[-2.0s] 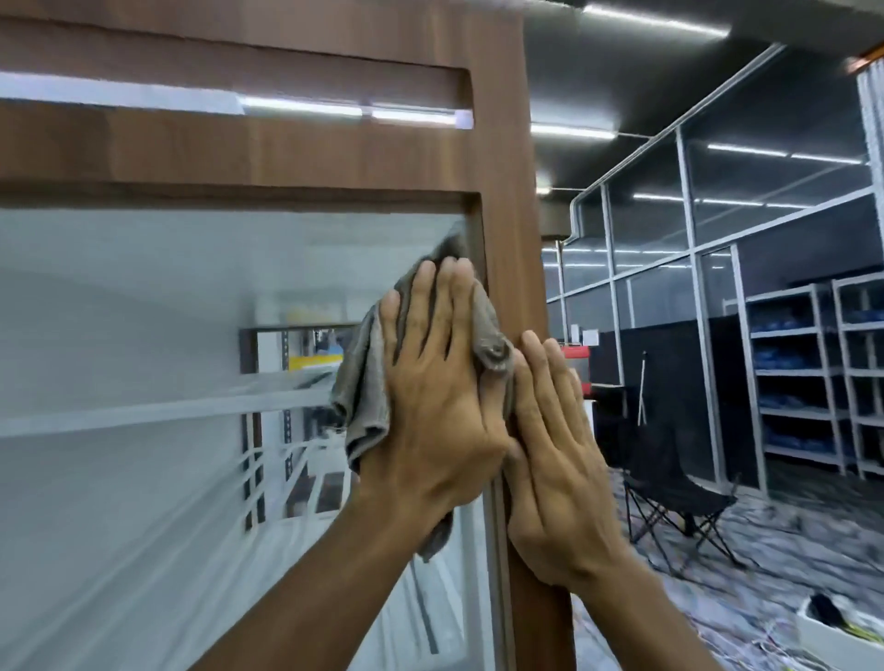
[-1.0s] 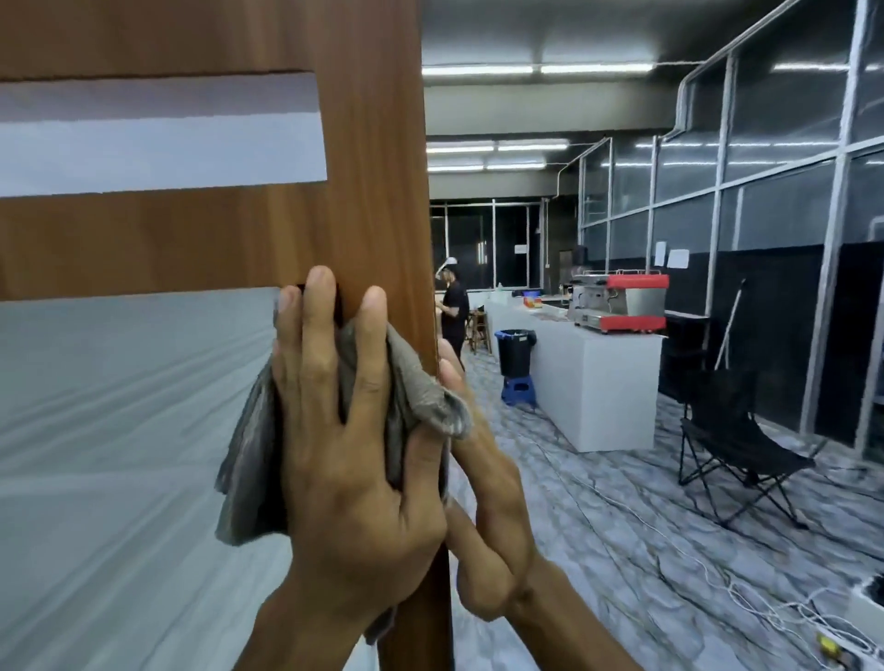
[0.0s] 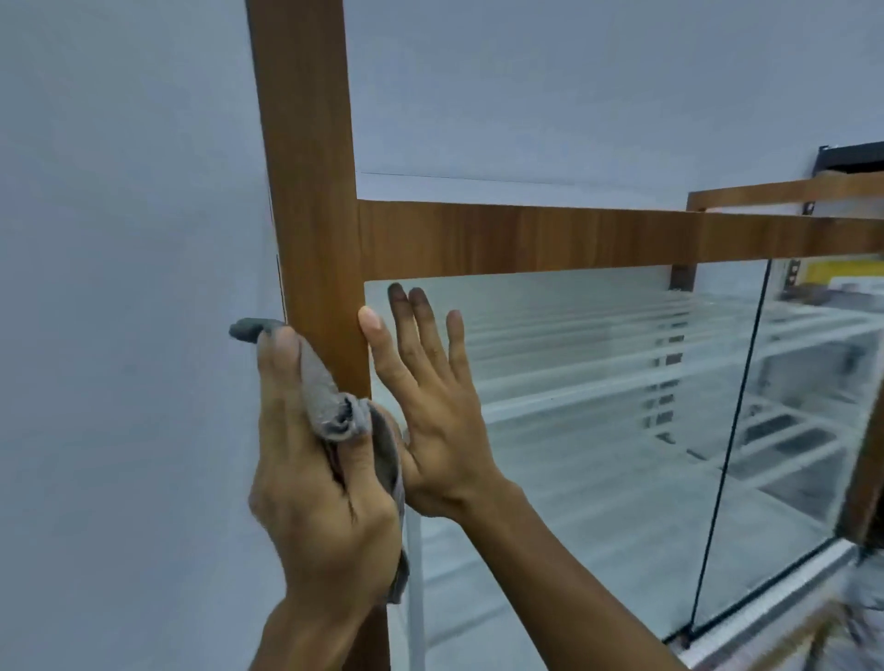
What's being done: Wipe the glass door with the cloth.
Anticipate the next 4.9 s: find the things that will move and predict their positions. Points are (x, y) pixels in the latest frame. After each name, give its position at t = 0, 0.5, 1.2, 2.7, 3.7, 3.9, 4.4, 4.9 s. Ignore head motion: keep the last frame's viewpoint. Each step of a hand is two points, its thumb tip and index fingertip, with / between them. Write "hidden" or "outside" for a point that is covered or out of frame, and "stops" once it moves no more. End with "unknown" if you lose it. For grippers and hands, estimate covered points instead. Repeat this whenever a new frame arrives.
grey cleaning cloth: (338, 422) (440, 369) (491, 371) (629, 335) (714, 325) (697, 319) (587, 343) (479, 452)
left hand: (353, 403)/(278, 335) (495, 355)/(444, 293) (530, 351)/(491, 290) (661, 319)/(638, 268) (745, 314)/(741, 270) (728, 315)/(727, 271) (619, 326)/(611, 270) (504, 398)/(458, 360)
right hand: (369, 381)/(382, 296) (557, 341)/(573, 285) (553, 353)/(565, 289) (673, 333)/(686, 279) (760, 312)/(775, 270) (751, 318)/(763, 276) (635, 333)/(646, 280) (553, 382)/(564, 329)

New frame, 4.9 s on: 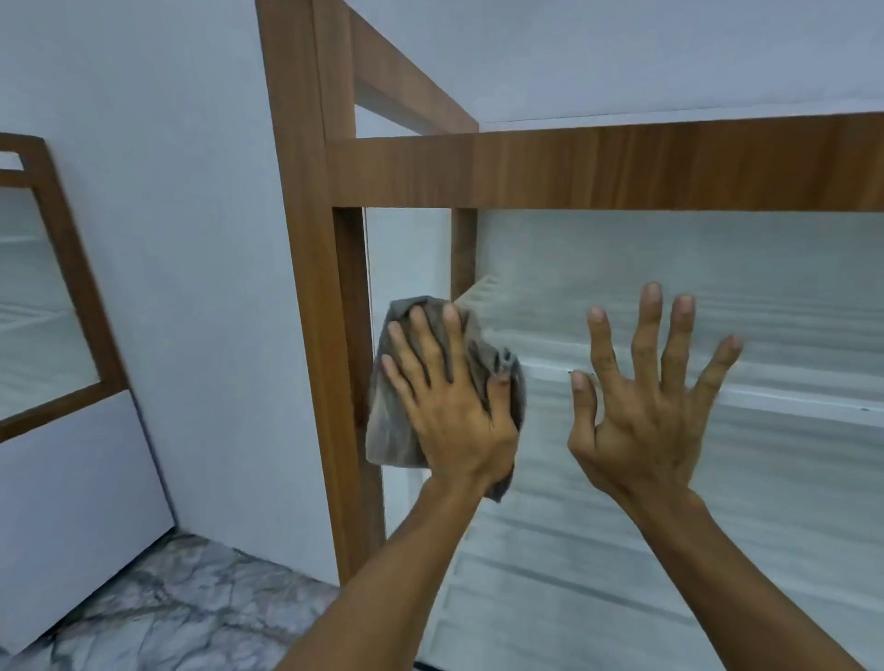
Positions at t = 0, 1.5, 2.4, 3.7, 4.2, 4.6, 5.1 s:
grey cleaning cloth: (442, 390) (675, 392) (869, 438) (447, 400) (449, 436) (484, 448) (559, 456)
left hand: (498, 354)/(446, 300) (753, 398)/(741, 323) outside (504, 386)/(460, 324) (497, 416)/(454, 365) (530, 430)/(483, 376) (622, 448)/(582, 385)
right hand: (583, 360)/(606, 299) (798, 415)/(856, 345) outside (643, 417)/(671, 362) (624, 446)/(655, 394) (623, 447)/(653, 392) (656, 462)/(676, 408)

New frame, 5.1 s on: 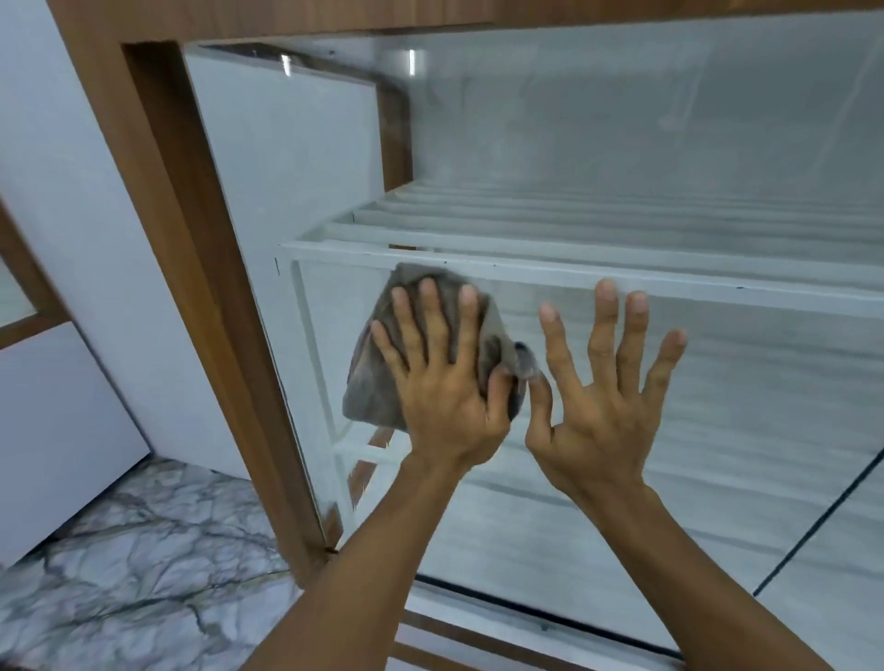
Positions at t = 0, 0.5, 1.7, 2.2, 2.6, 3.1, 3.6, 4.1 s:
grey cleaning cloth: (435, 353) (435, 344) (486, 365) (650, 377) (765, 411) (523, 378) (328, 392) (348, 426)
left hand: (503, 343)/(459, 275) (507, 347)/(480, 275) (556, 365)/(532, 292) (749, 362)/(713, 280) (845, 446)/outside (598, 397)/(592, 322) (376, 387)/(322, 326) (400, 420)/(348, 369)
right hand: (542, 357)/(559, 298) (572, 376)/(603, 318) (662, 400)/(698, 342) (813, 436)/outside (883, 466)/outside (609, 427)/(660, 373) (471, 450)/(490, 396) (461, 488)/(468, 439)

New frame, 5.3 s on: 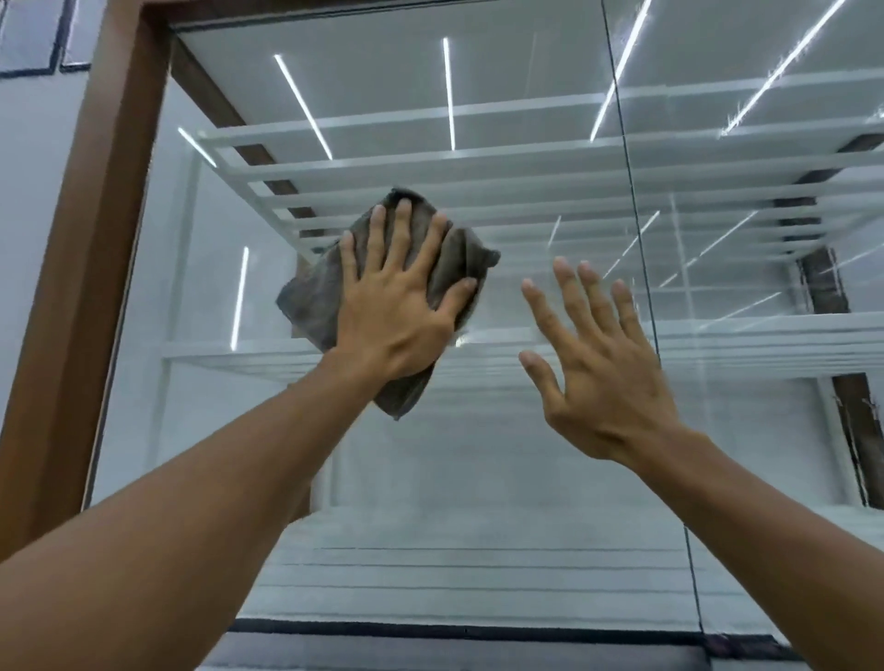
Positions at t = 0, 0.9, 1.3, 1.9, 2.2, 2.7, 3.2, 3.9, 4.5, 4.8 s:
grey cleaning cloth: (389, 293) (561, 309) (460, 321) (166, 352) (226, 419) (190, 437) (313, 451) (426, 424) (574, 465) (559, 484)
left hand: (461, 276)/(433, 209) (645, 308)/(630, 235) (532, 322)/(513, 248) (236, 326)/(204, 260) (297, 428)/(290, 346) (262, 408)/(223, 341) (394, 419)/(346, 349) (501, 432)/(477, 349) (667, 492)/(646, 403) (627, 514)/(613, 424)
right hand: (528, 348)/(535, 278) (659, 337)/(672, 260) (527, 358)/(544, 279) (322, 394)/(329, 325) (318, 400)/(328, 327) (377, 466)/(376, 389) (490, 462)/(496, 384) (580, 477)/(588, 393) (684, 496)/(689, 414) (673, 505)/(690, 421)

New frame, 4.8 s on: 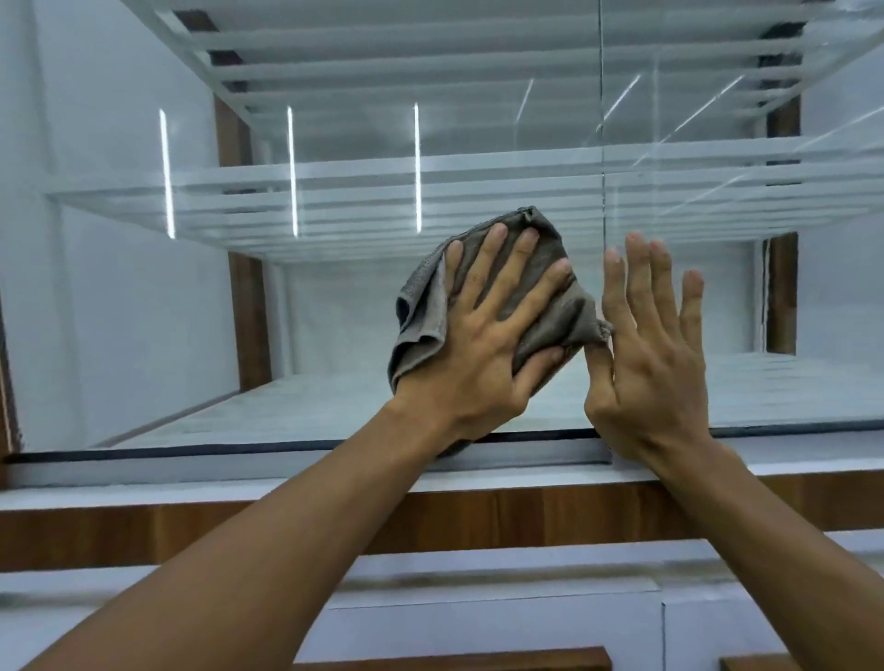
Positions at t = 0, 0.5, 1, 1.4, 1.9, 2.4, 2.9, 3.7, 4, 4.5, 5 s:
grey cleaning cloth: (495, 315) (298, 326) (61, 360) (204, 344) (50, 358) (259, 376) (354, 377) (514, 368) (479, 364) (289, 346) (155, 359)
left hand: (555, 338)/(550, 255) (366, 338)/(340, 255) (138, 334)/(71, 261) (272, 363)/(254, 284) (129, 355)/(79, 274) (301, 420)/(334, 352) (397, 411)/(425, 343) (562, 397)/(584, 318) (545, 402)/(560, 317) (351, 362)/(321, 276) (241, 347)/(191, 270)
right hand: (597, 327)/(623, 247) (396, 330)/(405, 257) (333, 353)/(340, 268) (325, 355)/(330, 271) (292, 381)/(277, 300) (376, 375)/(363, 299) (446, 371)/(437, 297) (605, 350)/(614, 274) (576, 345)/(584, 267) (407, 363)/(404, 285) (333, 363)/(334, 279)

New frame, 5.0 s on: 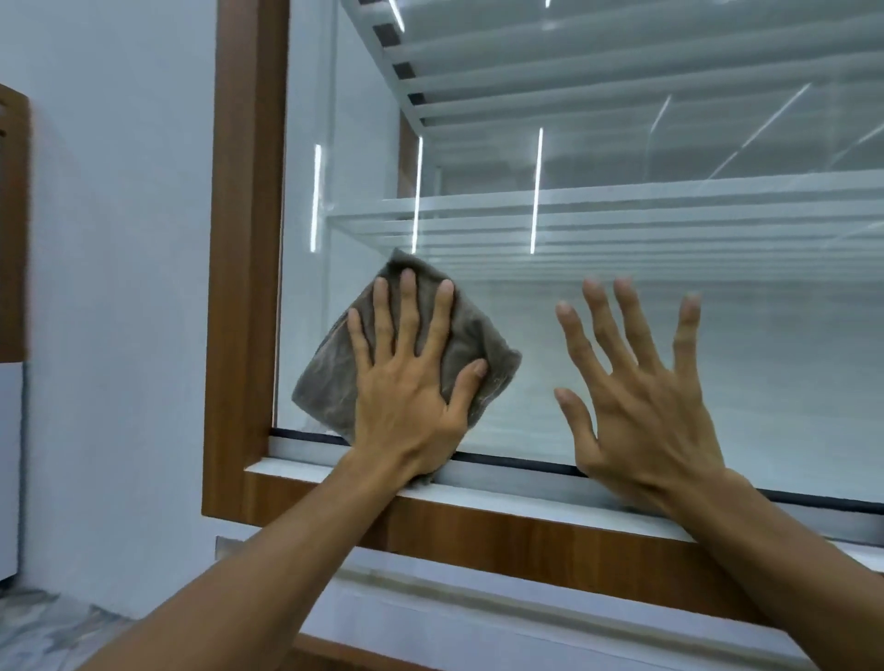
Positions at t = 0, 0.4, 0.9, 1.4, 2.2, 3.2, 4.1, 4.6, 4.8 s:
grey cleaning cloth: (406, 360) (522, 249) outside outside outside outside outside outside outside
left hand: (477, 357)/(441, 283) (595, 245)/(585, 160) outside outside outside outside outside outside outside
right hand: (562, 381)/(572, 299) (628, 238)/(621, 150) outside outside outside outside outside outside outside

